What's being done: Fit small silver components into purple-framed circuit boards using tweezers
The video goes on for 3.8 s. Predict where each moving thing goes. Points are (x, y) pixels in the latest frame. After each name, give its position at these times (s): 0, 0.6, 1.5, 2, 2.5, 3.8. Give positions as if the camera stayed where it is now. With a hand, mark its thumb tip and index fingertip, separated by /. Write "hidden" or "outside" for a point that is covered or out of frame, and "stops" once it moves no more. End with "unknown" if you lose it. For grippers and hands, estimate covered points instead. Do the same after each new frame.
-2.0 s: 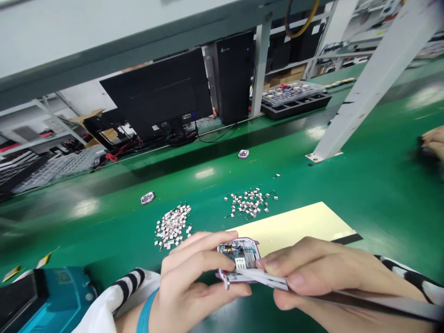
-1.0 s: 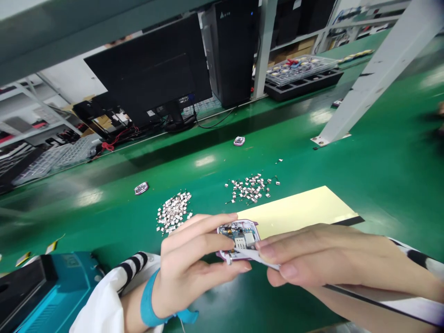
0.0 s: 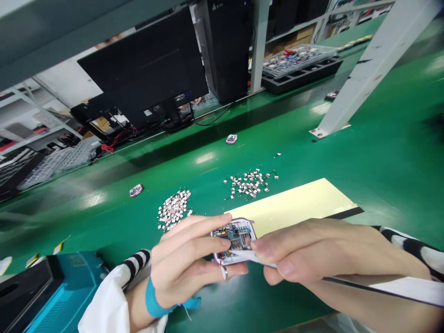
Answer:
metal tweezers with white tips: (326, 278) (284, 189) (283, 203) (324, 219) (326, 232) (327, 217)
purple-framed circuit board: (234, 241) (141, 173) (146, 174) stops
purple-framed circuit board: (137, 191) (137, 191) (145, 174) (230, 209) (239, 211) (245, 220)
left hand: (241, 272)/(228, 249) (161, 174)/(160, 174) (154, 178)/(141, 166) (228, 221)/(230, 191) (241, 224)/(236, 227) (250, 240)/(241, 240)
right hand: (340, 282)/(284, 287) (259, 190)/(262, 188) (250, 201)/(249, 201) (264, 224)/(271, 213) (277, 233)/(287, 218) (274, 242)/(289, 223)

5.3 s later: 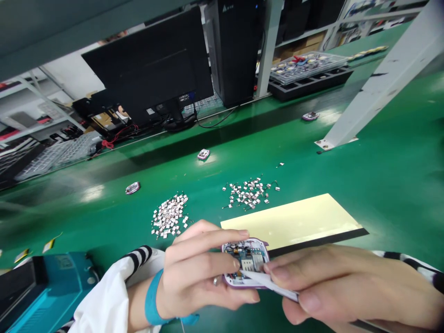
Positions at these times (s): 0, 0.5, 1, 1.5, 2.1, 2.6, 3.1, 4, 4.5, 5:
metal tweezers with white tips: (336, 313) (331, 302) (325, 292) (331, 232) (315, 246) (324, 232) hidden hidden hidden hidden
purple-framed circuit board: (246, 263) (247, 264) (242, 260) (183, 174) hidden hidden (80, 190) stops
purple-framed circuit board: (203, 154) (203, 154) (203, 154) (203, 154) (203, 154) (189, 137) hidden (203, 227) (219, 241) (227, 251)
left hand: (266, 300)/(238, 268) (265, 303)/(239, 266) (260, 288)/(239, 263) (187, 184)/(180, 184) (183, 162)/(177, 154) (191, 154)/(187, 142) (203, 224)/(168, 161) (206, 242)/(210, 250) unknown

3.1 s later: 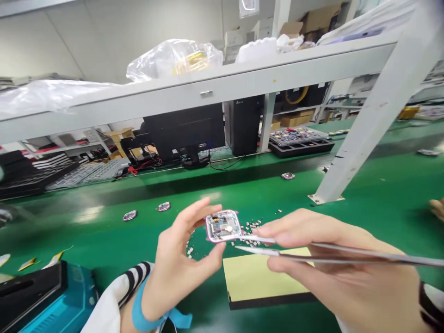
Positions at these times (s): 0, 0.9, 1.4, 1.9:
metal tweezers with white tips: (333, 253) (305, 275) (306, 264) (302, 271)
purple-framed circuit board: (223, 226) (223, 233) (228, 246) (231, 256)
left hand: (218, 241)/(209, 198) (220, 252)/(224, 252) (227, 271)/(229, 277) (220, 287)/(232, 292)
right hand: (272, 259)/(281, 251) (263, 272)/(262, 267) (260, 271)/(267, 265) (264, 287)/(275, 279)

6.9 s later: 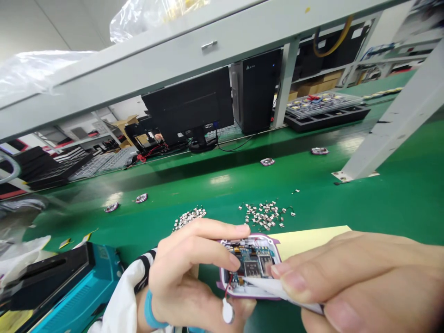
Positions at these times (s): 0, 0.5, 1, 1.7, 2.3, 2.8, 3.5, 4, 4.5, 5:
metal tweezers with white tips: hidden hidden (328, 211) (342, 232) (327, 216) (346, 222) (306, 248) (316, 252) (312, 245) (305, 241)
purple-framed circuit board: hidden (232, 222) (177, 190) (173, 190) stops
purple-framed circuit board: (267, 161) (267, 161) (267, 161) (272, 154) (267, 171) (274, 212) (262, 236) stops
left hand: (258, 290)/(242, 266) (243, 235)/(237, 224) (183, 193)/(180, 186) (262, 164)/(257, 158) (256, 179)/(258, 175) (259, 223)/(256, 198) (266, 250)/(264, 230) (266, 251)/(262, 247) (267, 254)/(257, 250) (266, 255)/(260, 252)

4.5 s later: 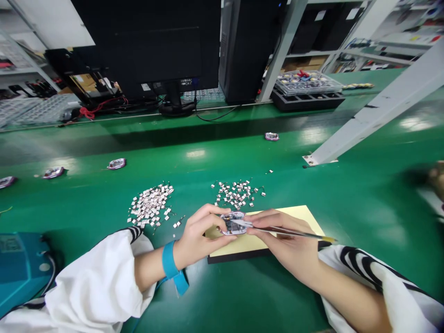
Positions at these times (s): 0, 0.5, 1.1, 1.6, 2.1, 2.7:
metal tweezers with white tips: (284, 231) (278, 226) (288, 230) (286, 241) stops
left hand: (234, 236)/(225, 233) (233, 237)/(227, 235) (235, 240)/(227, 233) (236, 240)/(228, 232) (236, 241)/(228, 231) (236, 242)/(228, 224)
right hand: (250, 230)/(254, 229) (247, 232)/(254, 229) (251, 239)/(258, 239) (250, 243)/(252, 242) stops

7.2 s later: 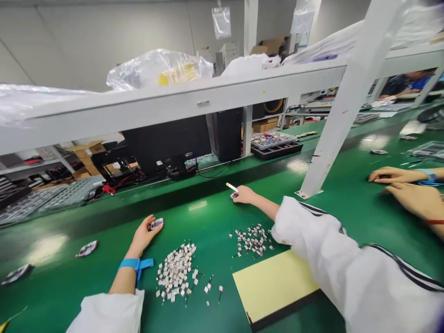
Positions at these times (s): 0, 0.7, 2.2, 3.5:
metal tweezers with white tips: (232, 188) (275, 269) (292, 256) (285, 263)
purple-framed circuit board: (155, 224) (181, 227) stops
purple-framed circuit board: (234, 195) (264, 282) (259, 281) (250, 269)
left hand: (163, 221)/(155, 214) (270, 295)/(262, 267) (263, 302)/(257, 276) (255, 287)/(253, 288)
right hand: (232, 196)/(235, 195) (275, 286)/(284, 281) (280, 280)/(278, 269) (272, 285)/(270, 270)

